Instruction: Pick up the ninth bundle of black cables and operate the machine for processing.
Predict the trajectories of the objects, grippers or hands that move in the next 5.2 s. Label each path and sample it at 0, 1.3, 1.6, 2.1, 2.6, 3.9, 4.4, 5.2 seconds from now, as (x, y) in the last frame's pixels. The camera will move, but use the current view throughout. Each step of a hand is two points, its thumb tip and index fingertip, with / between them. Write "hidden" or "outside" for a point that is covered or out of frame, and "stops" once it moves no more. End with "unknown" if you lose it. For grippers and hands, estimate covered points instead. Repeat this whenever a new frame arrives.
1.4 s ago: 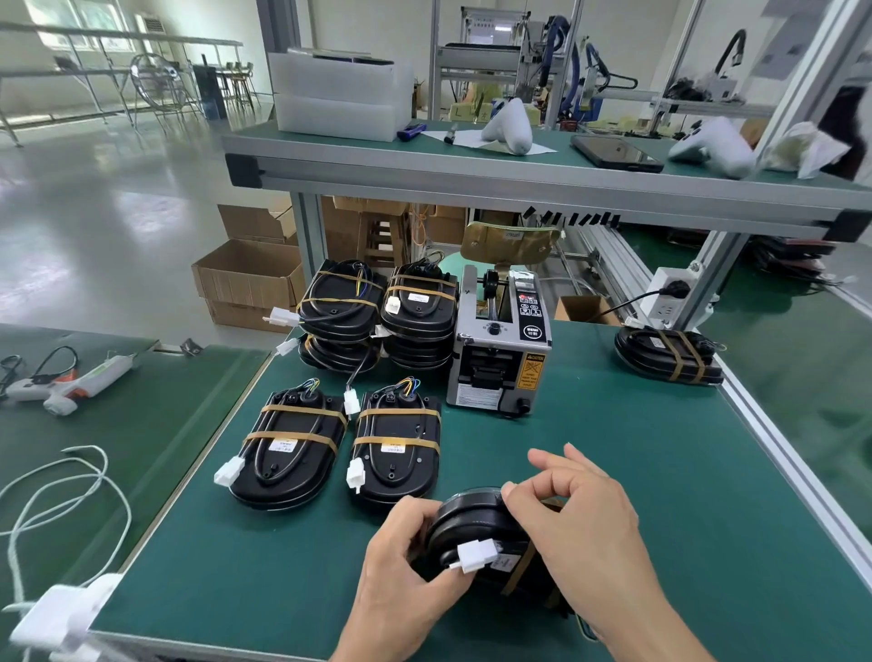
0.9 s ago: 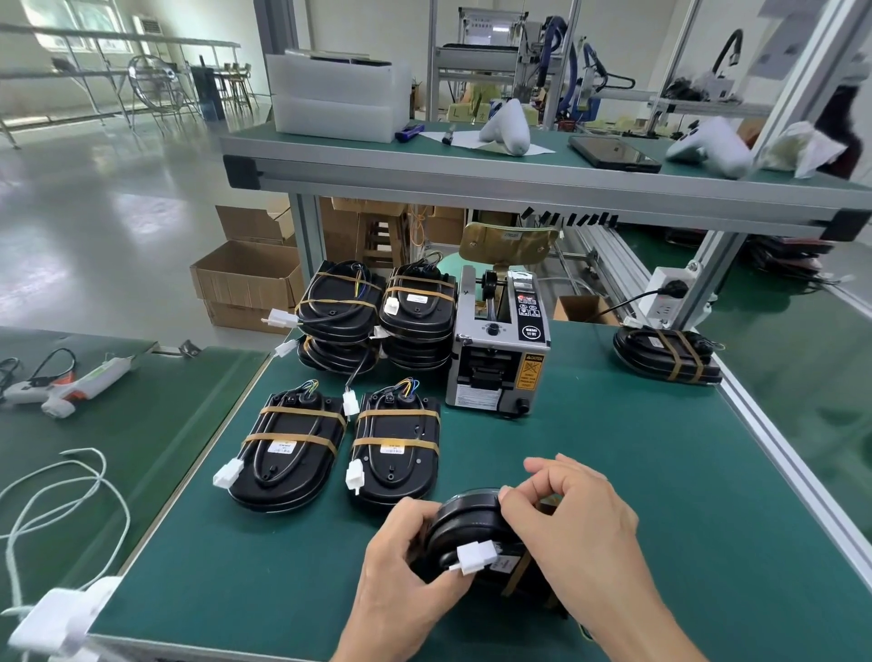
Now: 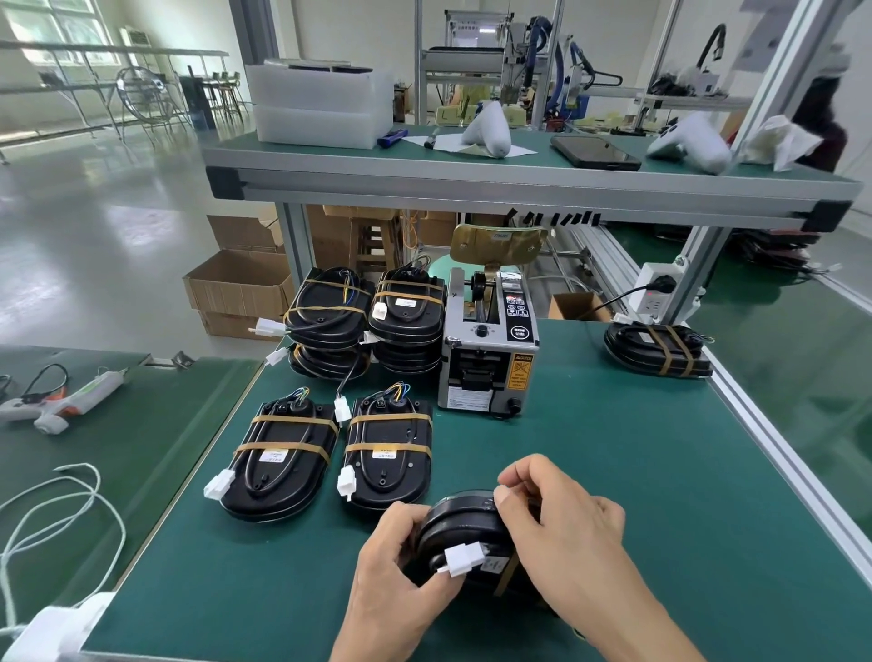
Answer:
black rubber-banded unit with cable: (477, 546) (518, 542) (510, 545) (498, 547) (504, 543) (519, 538) stops
left hand: (463, 560)/(447, 520) (491, 576)/(465, 543) (495, 577)/(464, 544) (498, 577)/(464, 544) (496, 575)/(464, 537) (484, 577)/(464, 541) stops
right hand: (508, 477)/(503, 487) (507, 386)/(497, 396) (495, 383)/(488, 372) (484, 368)/(490, 373) (468, 383)/(471, 383) (595, 494)/(596, 495) (591, 498)/(595, 506) (589, 491)/(593, 486)

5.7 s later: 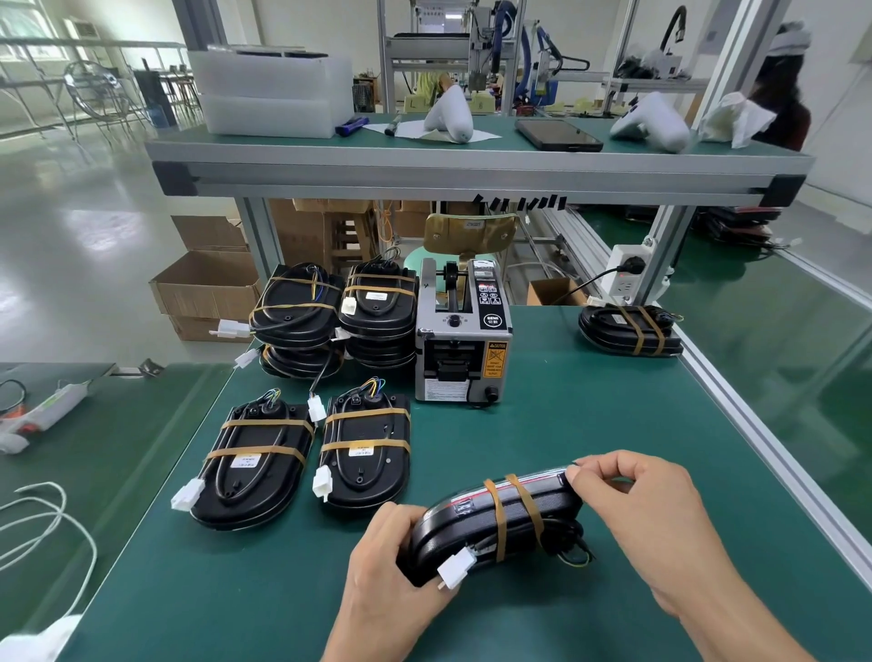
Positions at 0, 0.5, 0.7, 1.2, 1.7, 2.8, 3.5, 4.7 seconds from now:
black rubber-banded unit with cable: (495, 524) (495, 523) (495, 523) (495, 523) (500, 522) (500, 513) (435, 527) (471, 519)
left hand: (465, 568)/(445, 534) (466, 565)/(445, 536) (467, 565)/(444, 536) (465, 568)/(444, 536) (474, 562)/(449, 531) (477, 582)/(460, 515) (462, 561)/(452, 497) (469, 554)/(444, 492)
right hand: (566, 470)/(570, 473) (563, 471)/(568, 482) (562, 476)/(569, 484) (564, 474)/(586, 488) (577, 467)/(577, 475) (553, 451)/(542, 466) (387, 477)/(412, 467) (460, 360)/(463, 362)

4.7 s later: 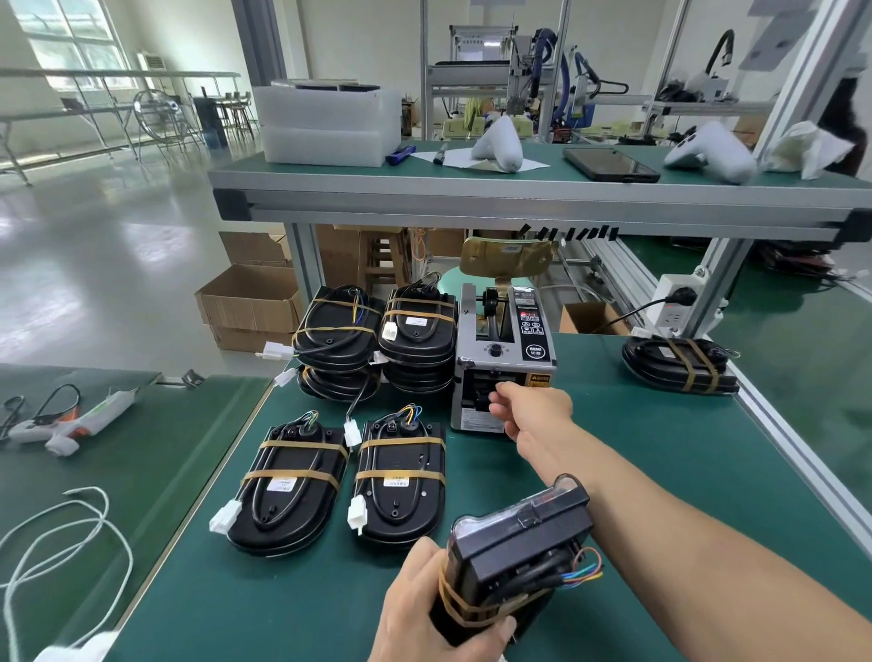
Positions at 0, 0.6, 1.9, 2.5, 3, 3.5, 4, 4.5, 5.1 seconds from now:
black rubber-banded unit with cable: (511, 566) (502, 558) (499, 561) (499, 563) (499, 563) (498, 561) (502, 560) (502, 558) (503, 532)
left hand: (510, 606)/(482, 534) (504, 608)/(473, 519) (503, 616)/(481, 560) (504, 618)/(486, 554) (504, 624)/(493, 546) (503, 623)/(492, 545) (505, 628)/(494, 559) (505, 626)/(487, 573) (500, 593)/(468, 569)
right hand: (500, 391)/(504, 393) (495, 416)/(494, 418) (515, 503)/(519, 512) (518, 503)/(522, 513) (516, 507)/(518, 511) (516, 502)/(520, 507) (511, 497)/(536, 469) (544, 477)/(537, 464) (549, 577)/(539, 529)

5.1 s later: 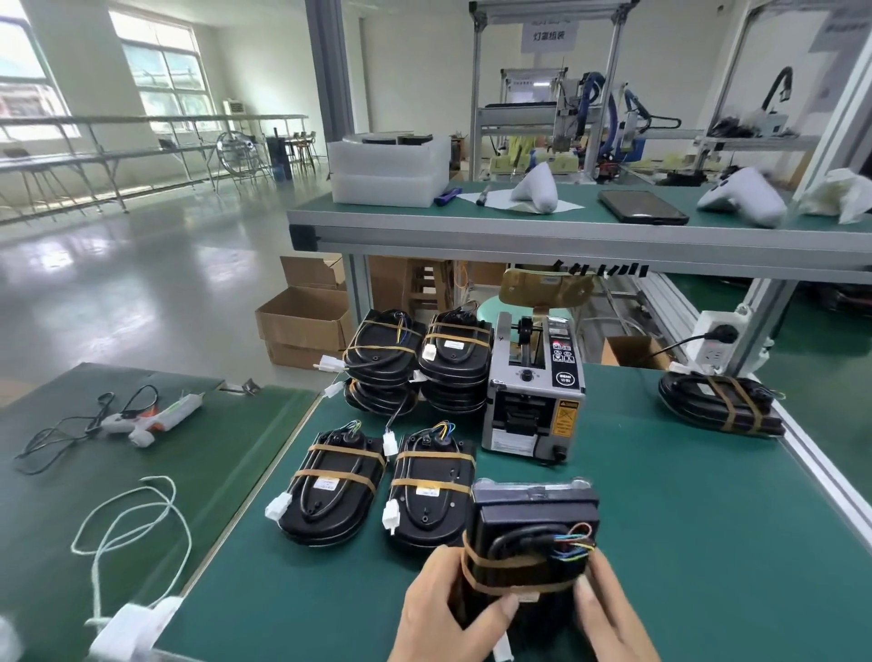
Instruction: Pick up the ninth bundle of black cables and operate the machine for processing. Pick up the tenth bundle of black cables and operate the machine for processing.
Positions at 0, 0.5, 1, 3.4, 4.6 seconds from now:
black rubber-banded unit with cable: (527, 553) (512, 530) (429, 481) stops
left hand: (518, 601)/(490, 575) (464, 581)/(460, 610) (461, 595)/(476, 619) unknown
right hand: (567, 594)/(560, 547) (546, 539)/(536, 529) (465, 469)/(456, 473) unknown

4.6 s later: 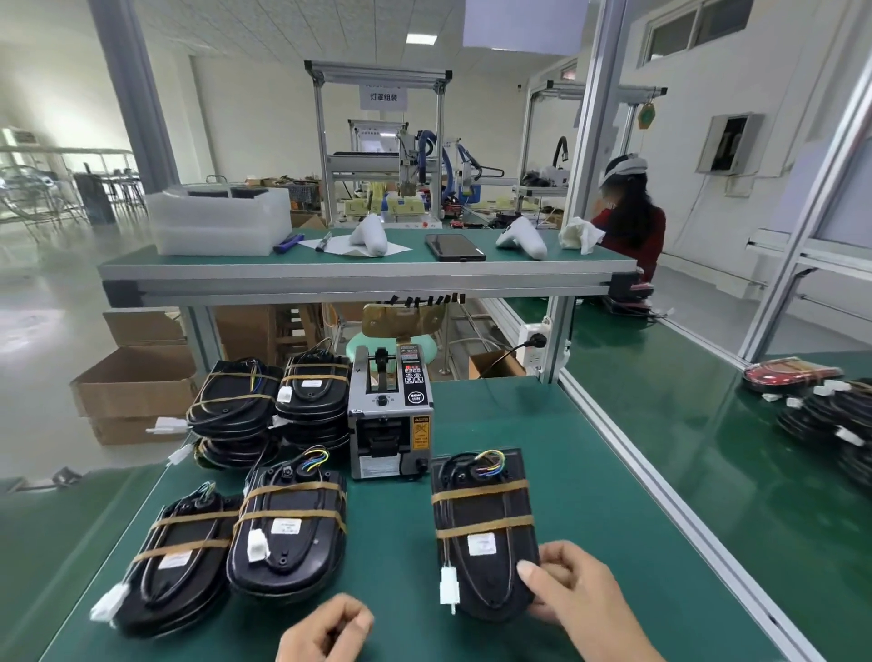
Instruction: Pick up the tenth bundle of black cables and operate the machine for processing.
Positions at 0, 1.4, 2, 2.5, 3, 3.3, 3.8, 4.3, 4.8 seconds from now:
black rubber-banded unit with cable: hidden (436, 582) (430, 581) (432, 579) (427, 584) (422, 585) (416, 586) (414, 589) (430, 579)

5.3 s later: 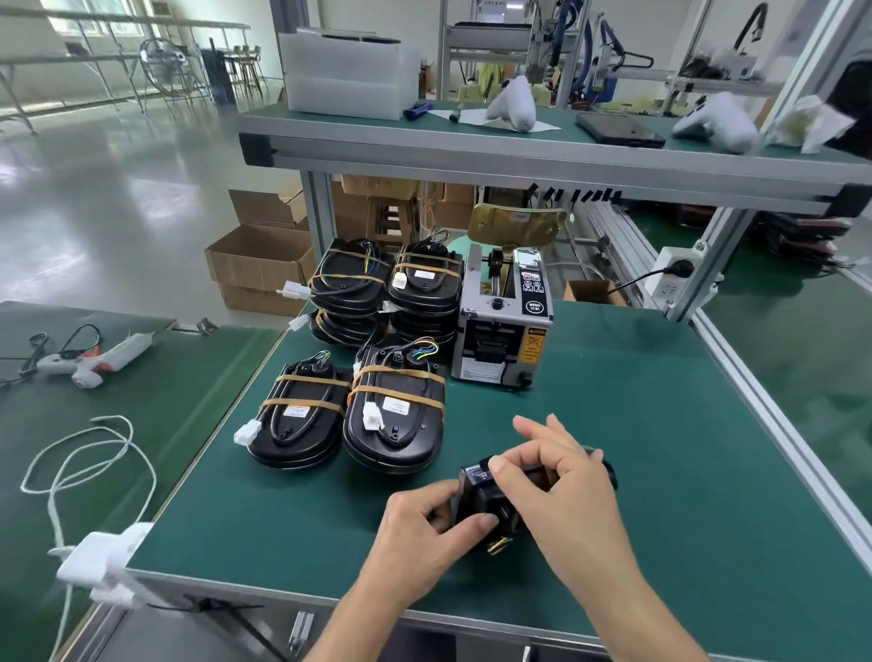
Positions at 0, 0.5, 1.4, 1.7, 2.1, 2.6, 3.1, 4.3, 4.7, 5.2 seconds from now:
black rubber-banded unit with cable: (531, 494) (533, 495) (532, 494) (532, 493) (532, 493) (529, 491) (532, 487) (513, 482) (526, 500) (523, 503)
left hand: (492, 512)/(478, 514) (490, 512)/(483, 504) (490, 509)/(478, 501) (490, 509)/(478, 498) (488, 507)/(479, 500) (488, 513)/(476, 511) (482, 510)/(471, 501) (466, 489)/(467, 456) (475, 503)/(476, 470) (481, 506)/(480, 467)
right hand: (491, 461)/(491, 460) (487, 467)/(486, 486) (478, 468)/(486, 493) (474, 466)/(487, 492) (475, 465)/(493, 481) (525, 453)/(516, 434) (581, 457)/(568, 439) (547, 438)/(550, 427) (578, 462)/(557, 459) (507, 353)/(499, 347)

